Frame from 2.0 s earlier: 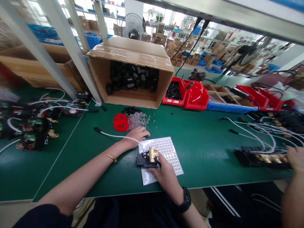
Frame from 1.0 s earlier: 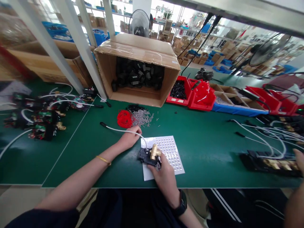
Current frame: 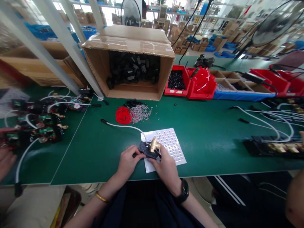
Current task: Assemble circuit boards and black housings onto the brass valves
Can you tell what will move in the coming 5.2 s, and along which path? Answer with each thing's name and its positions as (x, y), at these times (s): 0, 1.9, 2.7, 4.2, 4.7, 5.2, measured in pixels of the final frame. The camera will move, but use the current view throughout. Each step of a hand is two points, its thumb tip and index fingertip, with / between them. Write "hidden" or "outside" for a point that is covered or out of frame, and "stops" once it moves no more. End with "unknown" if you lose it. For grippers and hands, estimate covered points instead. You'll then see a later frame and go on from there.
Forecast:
brass valve assembly with black housing and white cable: (150, 149) (210, 114) stops
brass valve assembly with green circuit board and white cable: (48, 134) (100, 143) (147, 144) (141, 158) stops
black tweezers: hidden hidden hidden (160, 152) (157, 147) (153, 144)
left hand: (144, 155)/(140, 156) (101, 158)/(105, 132) (100, 166)/(105, 159) (136, 156)/(141, 146) (140, 150)/(141, 152) (141, 147)/(141, 150)

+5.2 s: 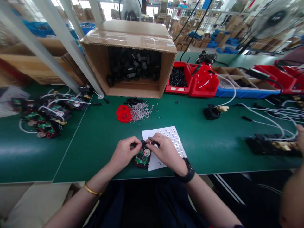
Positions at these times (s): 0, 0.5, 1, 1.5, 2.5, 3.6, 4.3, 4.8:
brass valve assembly with green circuit board and white cable: (143, 156) (142, 157) (140, 154) (147, 162) (152, 148) (141, 138) stops
black tweezers: (154, 142) (166, 144) (179, 147) (192, 149) (175, 133) (174, 134) (174, 137) (161, 141)
left hand: (142, 145)/(142, 148) (142, 147)/(143, 149) (140, 159)/(138, 139) (147, 171)/(151, 156) (156, 148)/(158, 134) (146, 148)/(139, 129) (146, 148)/(138, 130) (145, 149)/(136, 131)
right hand: (146, 147)/(145, 146) (146, 163)/(143, 148) (144, 159)/(138, 149) (199, 142)/(180, 149) (164, 130)/(164, 133) (165, 132)/(167, 133) (164, 134)/(167, 134) (153, 139)/(155, 140)

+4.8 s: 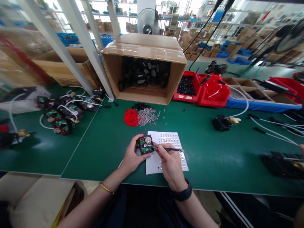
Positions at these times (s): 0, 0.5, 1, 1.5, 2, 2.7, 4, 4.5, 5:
black tweezers: (167, 148) (167, 145) (166, 146) (166, 146) (166, 145) (172, 140) (162, 148) stops
left hand: (150, 155)/(142, 136) (150, 155)/(142, 136) (150, 154)/(142, 136) (150, 154)/(142, 135) (150, 152)/(143, 135) (145, 150)/(142, 139) (143, 145)/(147, 138) (142, 148)/(147, 138) (142, 148)/(146, 136)
right hand: (160, 146)/(161, 146) (157, 144)/(160, 144) (158, 144)/(160, 144) (157, 143)/(160, 144) (157, 143)/(159, 143) (170, 145)/(165, 139) (151, 152)/(153, 139) stops

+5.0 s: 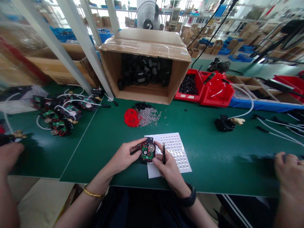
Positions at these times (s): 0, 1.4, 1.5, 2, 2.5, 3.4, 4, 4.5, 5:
black tweezers: (164, 154) (145, 138) (149, 137) (161, 141) (162, 144) (163, 152) (161, 154) stops
left hand: (143, 151)/(148, 139) (150, 164)/(144, 141) (149, 163)/(145, 141) (145, 147)/(145, 136) (150, 140)/(149, 143) (145, 156)/(147, 137) (145, 160)/(144, 141) (144, 160)/(142, 139) (142, 160)/(144, 140)
right hand: (152, 158)/(154, 142) (149, 141)/(150, 142) (151, 141)/(151, 143) (156, 143)/(154, 151) (157, 143)/(154, 149) (174, 147)/(169, 139) (149, 159)/(149, 147) (147, 160)/(147, 146) (147, 161)/(147, 146)

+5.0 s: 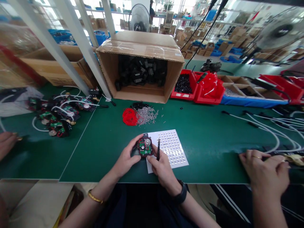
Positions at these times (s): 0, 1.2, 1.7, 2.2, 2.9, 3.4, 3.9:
brass valve assembly with green circuit board and white cable: (144, 146) (146, 146) (144, 142) (145, 143) (145, 144) (156, 151) (157, 153)
black tweezers: (158, 149) (160, 150) (161, 141) (183, 134) (206, 128) (182, 133) hidden
black plastic housing cover: hidden hidden hidden hidden (192, 132) (180, 145) (160, 151)
left hand: (141, 154)/(143, 136) (147, 153)/(140, 136) (144, 148)/(141, 132) unknown
right hand: (147, 155)/(146, 142) (198, 165)/(187, 147) (159, 137)/(155, 135) (151, 78)/(152, 78) (196, 128)/(199, 127) (185, 138)/(173, 137) (162, 153)/(161, 139)

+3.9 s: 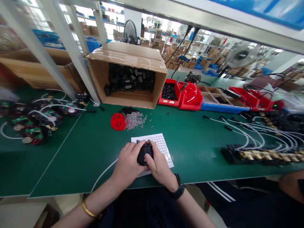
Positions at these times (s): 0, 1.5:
left hand: (147, 162)/(146, 142) (129, 144)/(131, 136)
right hand: (147, 155)/(147, 142) (141, 157)/(142, 152)

